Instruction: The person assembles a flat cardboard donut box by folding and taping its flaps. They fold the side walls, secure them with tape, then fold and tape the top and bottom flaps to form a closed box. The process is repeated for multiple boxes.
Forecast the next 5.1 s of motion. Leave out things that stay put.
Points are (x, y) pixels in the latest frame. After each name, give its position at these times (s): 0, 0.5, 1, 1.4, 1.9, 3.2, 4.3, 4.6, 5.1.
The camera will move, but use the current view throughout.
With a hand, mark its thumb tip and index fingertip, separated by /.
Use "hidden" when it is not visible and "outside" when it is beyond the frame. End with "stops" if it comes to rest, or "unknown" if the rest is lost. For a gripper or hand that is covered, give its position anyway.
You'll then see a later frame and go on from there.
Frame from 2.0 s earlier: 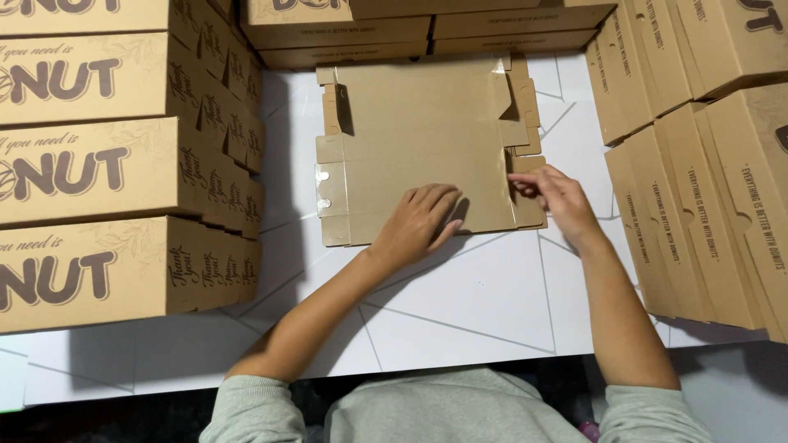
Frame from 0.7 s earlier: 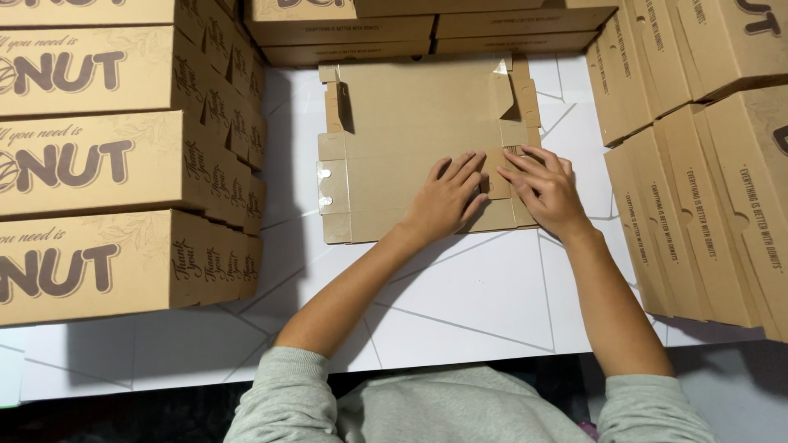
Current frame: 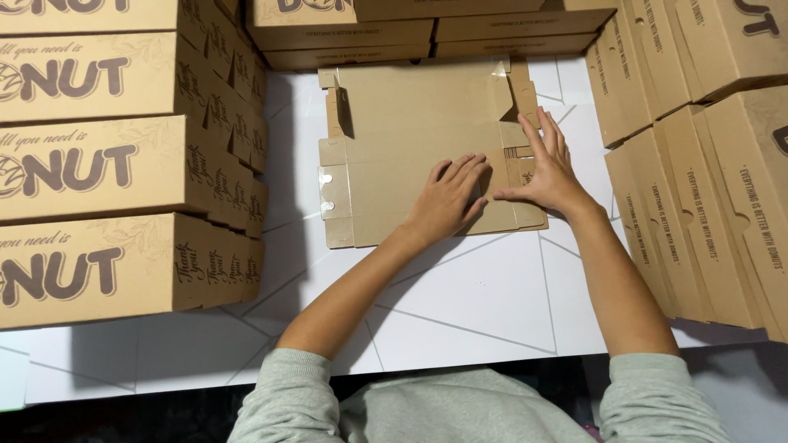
left hand: (485, 200)/(488, 164) (486, 200)/(489, 167) (486, 201)/(487, 160) (485, 202)/(488, 160) (483, 202)/(486, 164) (371, 228)/(377, 207) (386, 214)/(371, 188) (385, 213)/(370, 186) (388, 231)/(370, 200)
right hand: (489, 198)/(522, 116) (487, 181)/(526, 106) (487, 189)/(522, 111) (490, 168)/(526, 110) (497, 154)/(528, 116) (394, 225)/(384, 192) (398, 216)/(384, 203) stops

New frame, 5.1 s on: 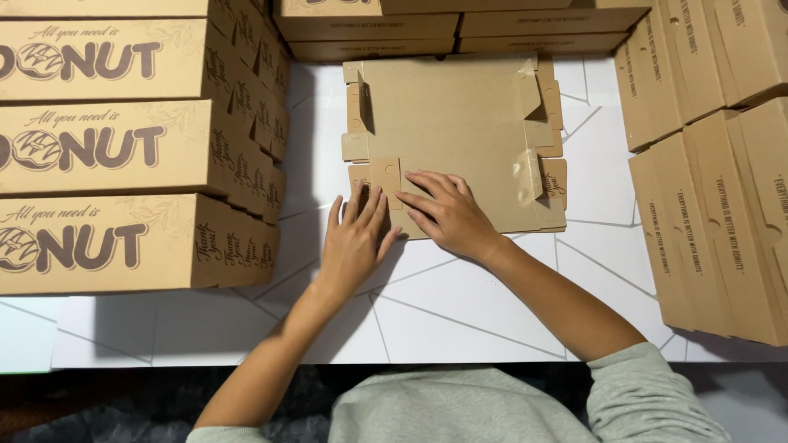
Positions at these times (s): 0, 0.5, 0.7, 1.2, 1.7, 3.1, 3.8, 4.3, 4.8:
left hand: (402, 227)/(385, 195) (405, 245)/(385, 202) (400, 218)/(386, 182) (400, 225)/(385, 187) (406, 243)/(388, 200) (384, 250)/(387, 235) (363, 184)/(349, 179) (386, 225)/(370, 201) (372, 200)/(346, 195)
right hand: (410, 213)/(398, 198) (411, 214)/(398, 199) (412, 213)/(398, 199) (413, 213)/(398, 199) (422, 210)/(414, 202) (528, 230)/(542, 237) (537, 173)/(538, 172) (542, 175)/(533, 177) (510, 219)/(554, 199)

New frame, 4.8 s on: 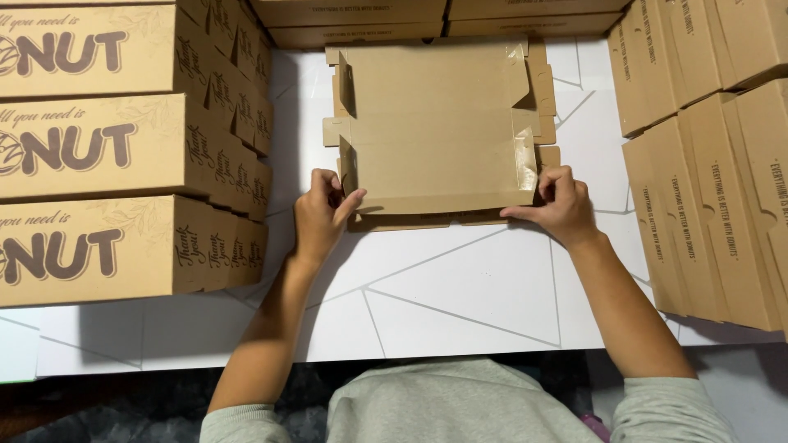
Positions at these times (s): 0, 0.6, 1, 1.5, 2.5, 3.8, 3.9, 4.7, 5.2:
left hand: (364, 192)/(337, 187) (361, 194)/(359, 188) (381, 193)/(397, 180) (511, 187)/(514, 164) (513, 188)/(525, 164) (341, 167)/(342, 179) stops
right hand: (505, 208)/(549, 186) (511, 183)/(522, 177) (512, 174)/(516, 180) (535, 167)/(538, 155) (541, 164)/(544, 155) (367, 191)/(344, 169) (369, 190)/(345, 167) (374, 193)/(344, 173) (375, 190)/(349, 167)

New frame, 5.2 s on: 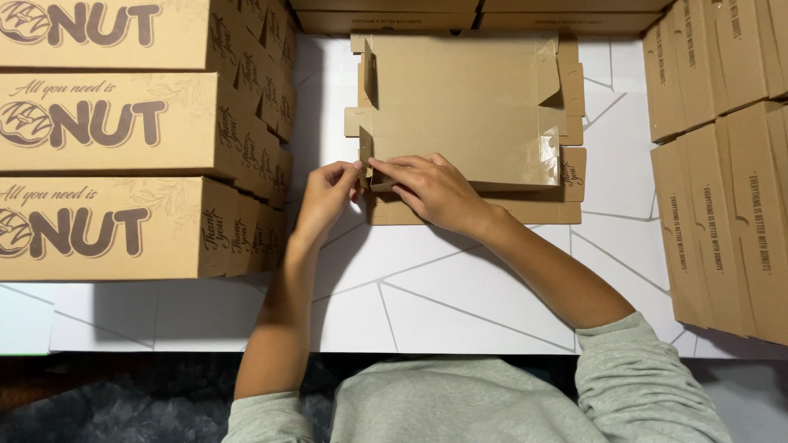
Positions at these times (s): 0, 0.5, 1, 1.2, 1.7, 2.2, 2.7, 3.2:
left hand: (361, 162)/(368, 177) (363, 162)/(366, 179) (373, 171)/(361, 170) (376, 177)/(361, 160) (370, 178)/(360, 160) (354, 109)/(342, 133) (376, 105)/(378, 128) (370, 108)/(370, 119)
right hand: (399, 189)/(374, 163) (402, 191)/(371, 169) (398, 191)/(375, 173) (425, 179)/(411, 169) (541, 181)/(554, 166) (578, 114)/(564, 132) (572, 121)/(564, 128) (574, 118)/(561, 125)

